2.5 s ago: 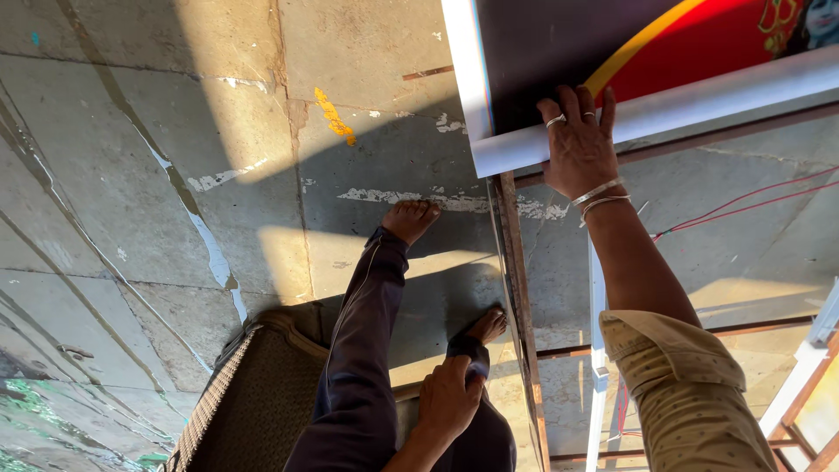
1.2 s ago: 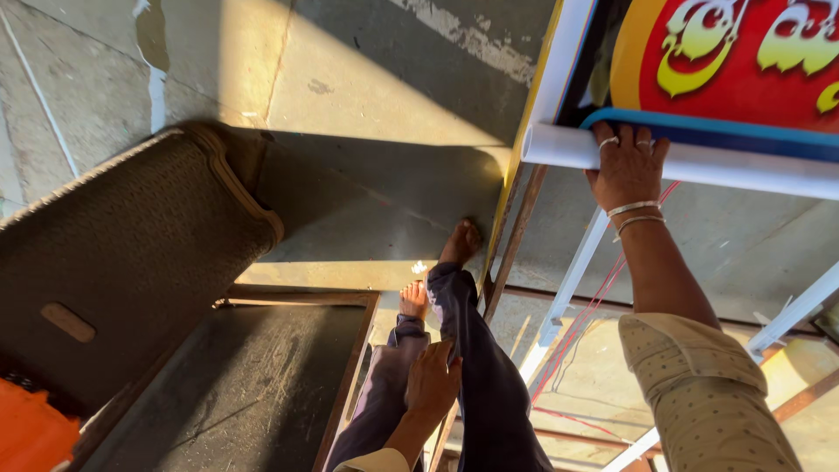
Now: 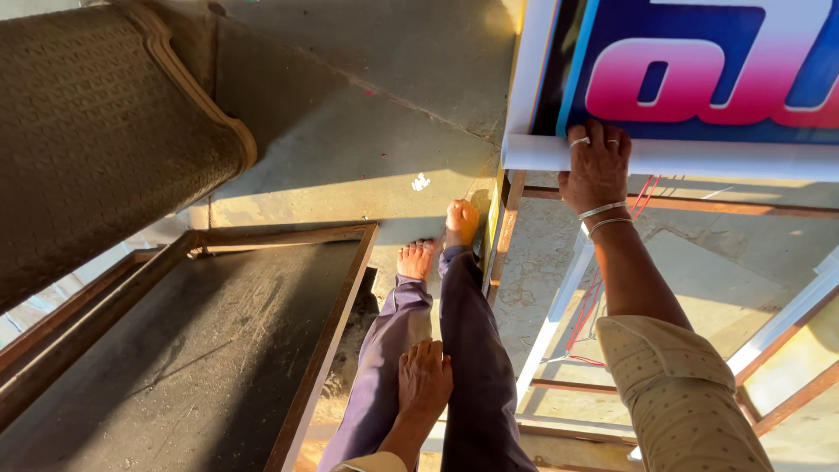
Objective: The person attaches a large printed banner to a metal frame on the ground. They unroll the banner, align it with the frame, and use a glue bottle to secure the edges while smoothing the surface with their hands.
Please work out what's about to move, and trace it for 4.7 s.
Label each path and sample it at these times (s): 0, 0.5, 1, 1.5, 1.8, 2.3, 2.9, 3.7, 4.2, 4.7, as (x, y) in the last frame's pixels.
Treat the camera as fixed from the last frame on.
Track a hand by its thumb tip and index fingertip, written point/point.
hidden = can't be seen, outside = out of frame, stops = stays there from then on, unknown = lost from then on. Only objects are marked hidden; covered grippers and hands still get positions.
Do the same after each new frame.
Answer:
large printed banner: (682, 79) (629, 140) (618, 152) (610, 232) (606, 269) (592, 308) (572, 332) (560, 369) (552, 375) (537, 409)
left hand: (452, 354)/(443, 342) (433, 369)/(427, 367) (425, 382)/(416, 378) (434, 403)/(423, 396) (443, 413)/(432, 407) (447, 431)/(439, 429) (439, 443)/(430, 437) (438, 456)/(431, 451) (435, 463)/(428, 460) (440, 470)/(434, 464)
right hand: (562, 167)/(572, 124) (550, 172)/(544, 151) (556, 200)/(567, 172) (543, 253)/(544, 236) (524, 296)/(523, 262) (508, 330)/(507, 307) (493, 358)/(496, 341) (480, 381)/(482, 367) (476, 385)/(479, 369) (478, 409)/(471, 398)

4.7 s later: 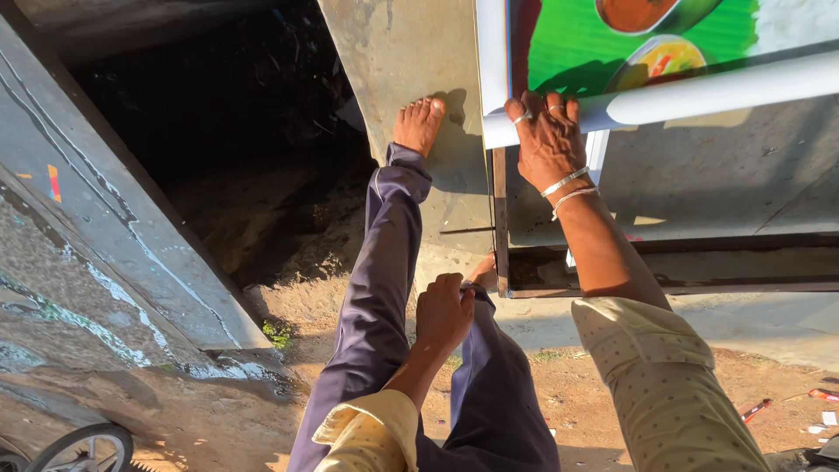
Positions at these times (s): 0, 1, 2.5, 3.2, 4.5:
large printed banner: (655, 59) (623, 182) (598, 229) (605, 204) (595, 217)
left hand: (474, 288)/(462, 283) (499, 230)/(509, 195) (504, 254)/(496, 253) (503, 228)/(493, 235) (501, 272)/(507, 259)
right hand: (523, 137)/(502, 93) (556, 202)/(549, 171) (524, 276)/(523, 269) (531, 263)/(527, 258) (521, 257)/(515, 251)

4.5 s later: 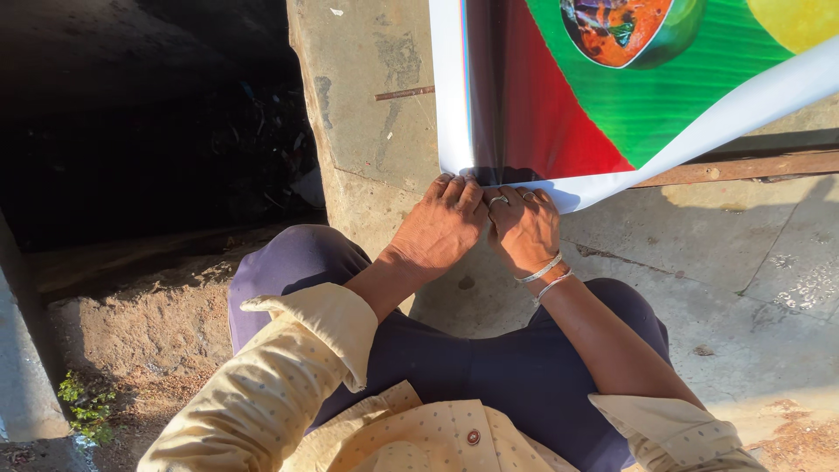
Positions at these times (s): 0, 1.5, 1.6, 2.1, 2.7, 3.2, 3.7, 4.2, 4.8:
large printed banner: (610, 85) (600, 82) (600, 81) (604, 75) (578, 89) (570, 97) (563, 111) (564, 111) (569, 102)
small white glue bottle: hidden hidden hidden hidden (580, 268) (540, 228) (546, 235) (553, 240) (542, 369)
left hand: (469, 218)/(477, 191) (461, 194)/(473, 182) (460, 196)/(472, 186) (481, 210)/(475, 185) (510, 176)/(466, 197) stops
right hand: (498, 213)/(489, 197) (502, 202)/(498, 193) (502, 205)/(498, 192) (543, 358)/(511, 303) (576, 286)/(579, 257) (528, 237)/(538, 219) (531, 242)/(542, 224) (541, 248)/(554, 229) (553, 390)/(552, 359)

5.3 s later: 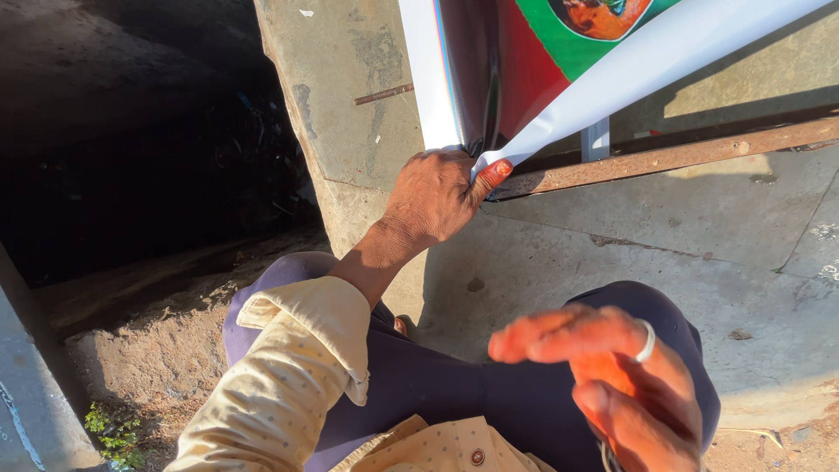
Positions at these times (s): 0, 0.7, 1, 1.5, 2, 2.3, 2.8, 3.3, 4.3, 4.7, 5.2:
large printed banner: (570, 63) (587, 69) (591, 77) (603, 80) (619, 93) (623, 76) (631, 66) (652, 29) (657, 22) outside outside
left hand: (509, 174)/(466, 193) (465, 189)/(479, 178) (468, 203)/(477, 193) (467, 223)/(480, 201) (559, 105)/(540, 86) (582, 158)/(562, 96) (580, 178)/(563, 118) (568, 173)/(557, 122) (568, 190)/(567, 127) (561, 202)/(570, 134) (558, 192)/(570, 122)
right hand: (551, 381)/(551, 309) (509, 196)/(501, 180) (513, 210)/(504, 195) (505, 217)/(514, 226) (499, 225)/(504, 229) (495, 223)/(504, 234) (507, 245)/(506, 246) (504, 255)/(526, 255) (604, 104)/(637, 76) (594, 115)/(615, 99) (587, 119)/(602, 104)

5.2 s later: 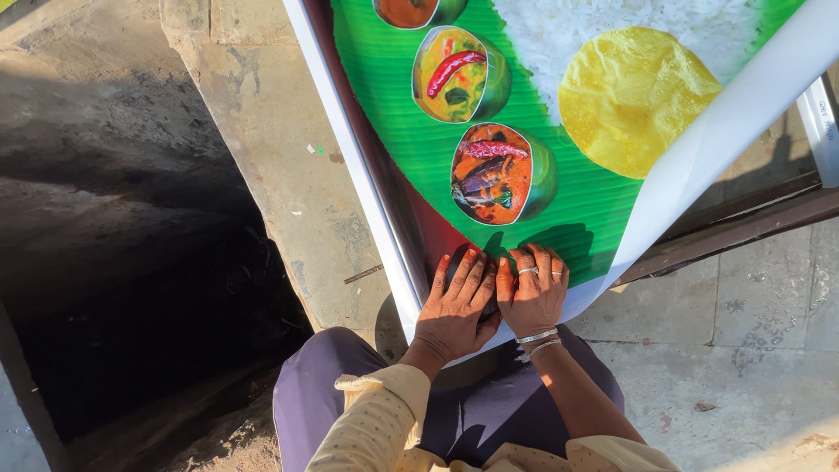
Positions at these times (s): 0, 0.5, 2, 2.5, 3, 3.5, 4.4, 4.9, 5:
large printed banner: (557, 144) (545, 160) (530, 201) (528, 206) (527, 209) (528, 208) (528, 214) (527, 224) (526, 226)
left hand: (499, 316)/(494, 265) (503, 335)/(500, 275) (501, 320)/(501, 276) (499, 309)/(497, 273) (496, 307)/(494, 273) (495, 308)/(494, 273) (485, 301)/(479, 263) (412, 275)/(384, 255) (414, 276)/(384, 255)

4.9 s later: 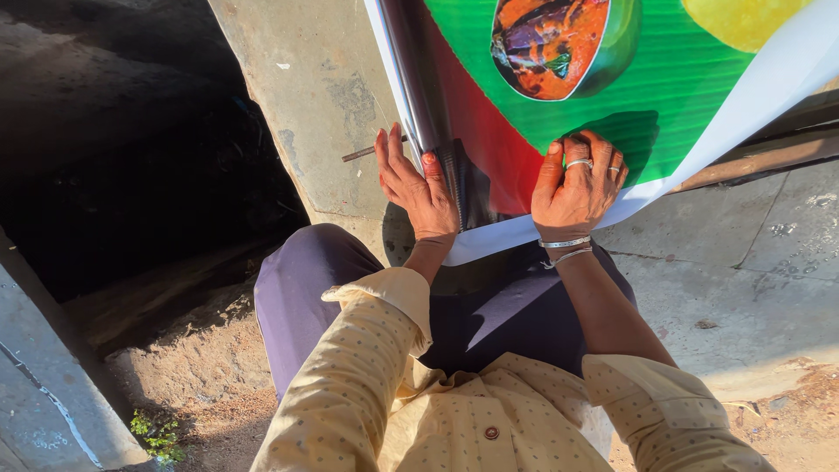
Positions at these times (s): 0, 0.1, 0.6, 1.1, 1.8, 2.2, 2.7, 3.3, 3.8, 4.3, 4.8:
large printed banner: (583, 98) (582, 101) (584, 93) (586, 96) (593, 96) (584, 90) (580, 91) (637, 83) (759, 61) outside outside
left hand: (428, 154)/(394, 126) (431, 154)/(394, 126) (494, 186)/(536, 149) (492, 179)/(519, 135) (506, 201)/(529, 158) (512, 231)/(518, 184) (498, 242)/(457, 205) (507, 240)/(446, 210) (543, 218)/(475, 196) outside outside
right hand: (555, 145)/(562, 141) (555, 145)/(563, 139) (564, 141)/(569, 138) (561, 138)/(570, 133) (559, 148)/(568, 141) (532, 171)/(563, 144) (530, 175)/(564, 145) (552, 208)/(561, 171) outside outside outside

